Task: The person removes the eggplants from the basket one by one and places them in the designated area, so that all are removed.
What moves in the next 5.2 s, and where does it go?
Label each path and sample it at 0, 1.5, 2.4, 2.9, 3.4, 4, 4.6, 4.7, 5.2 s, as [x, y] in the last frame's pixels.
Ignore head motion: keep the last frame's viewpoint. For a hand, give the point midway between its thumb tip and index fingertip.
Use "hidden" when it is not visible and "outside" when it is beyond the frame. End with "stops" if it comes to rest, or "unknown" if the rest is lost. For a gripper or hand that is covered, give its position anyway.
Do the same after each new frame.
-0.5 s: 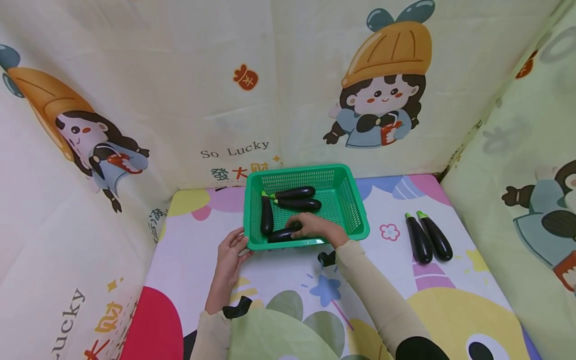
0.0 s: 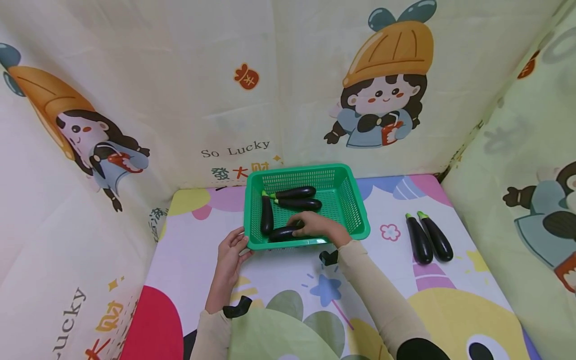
dark purple eggplant: [285, 233] [303, 208] [327, 207] [350, 209] [366, 213] [385, 223] [397, 232] [399, 233] [404, 235]
right hand: [288, 233] [304, 207] [334, 205] [359, 205] [376, 210] [395, 221] [407, 233] [409, 236] [413, 239]

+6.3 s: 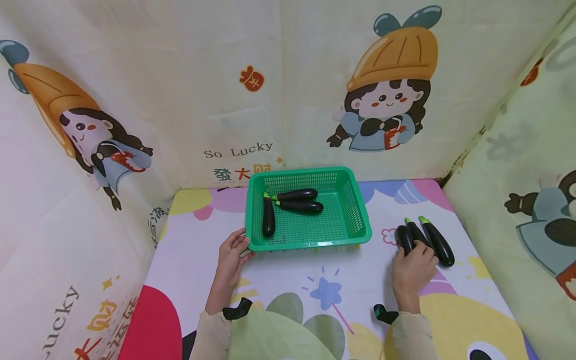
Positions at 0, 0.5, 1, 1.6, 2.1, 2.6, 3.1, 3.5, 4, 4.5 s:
right hand: [414, 247] [413, 247] [410, 242] [403, 228] [374, 213] [335, 208] [311, 206] [302, 204] stops

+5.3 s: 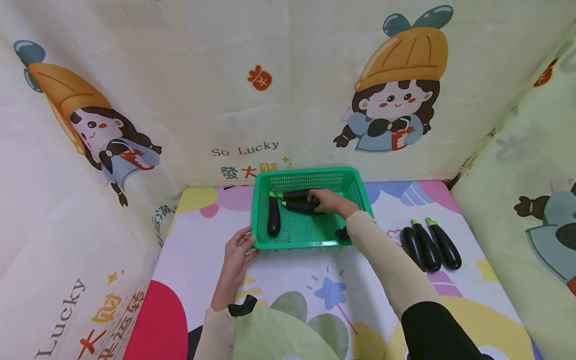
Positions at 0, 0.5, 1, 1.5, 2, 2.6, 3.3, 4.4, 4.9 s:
dark purple eggplant: [302, 206] [304, 206] [305, 204] [311, 203] [324, 201] [344, 207] [368, 214] [399, 238] [404, 245]
right hand: [311, 206] [313, 206] [312, 205] [318, 204] [332, 205] [356, 214] [380, 223] [411, 249] [415, 257]

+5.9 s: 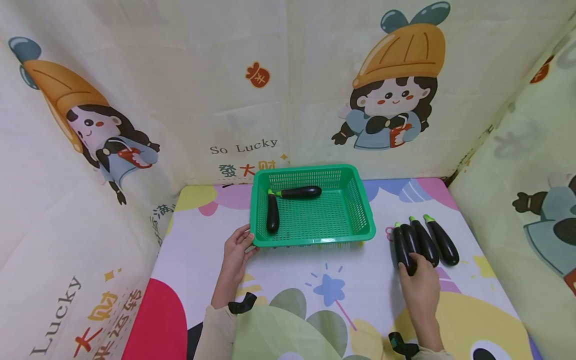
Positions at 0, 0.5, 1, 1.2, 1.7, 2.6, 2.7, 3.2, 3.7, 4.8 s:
right hand: [410, 262] [409, 265] [410, 264] [410, 264] [411, 262] [398, 249] [394, 245] [369, 228] [345, 216] [303, 207]

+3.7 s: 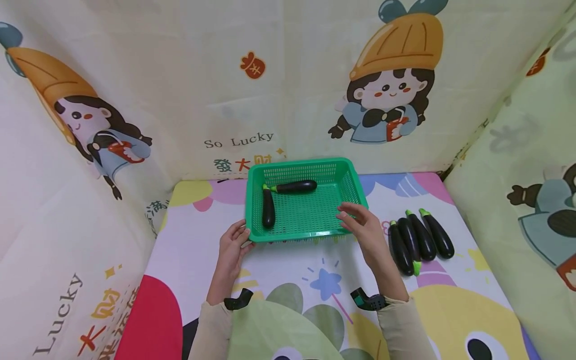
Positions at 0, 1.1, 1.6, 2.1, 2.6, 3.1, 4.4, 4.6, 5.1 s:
right hand: [342, 210] [299, 202] [286, 201] [279, 204] [274, 208] [270, 210] [272, 210] [274, 207] [279, 203]

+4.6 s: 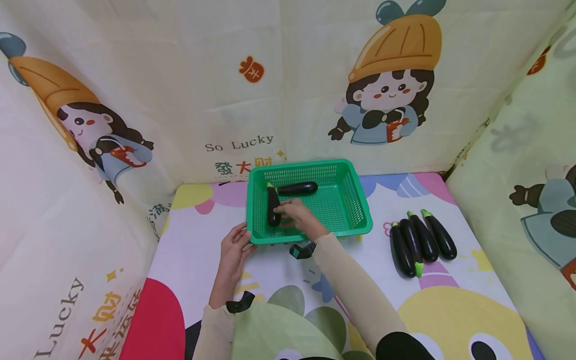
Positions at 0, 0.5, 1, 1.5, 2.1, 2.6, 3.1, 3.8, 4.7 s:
dark purple eggplant: [274, 206] [276, 203] [284, 199] [294, 197] [311, 192] [326, 193] [345, 199] [377, 211] [383, 226]
right hand: [275, 209] [279, 205] [288, 201] [297, 200] [314, 198] [329, 201] [349, 209] [380, 219] [385, 234]

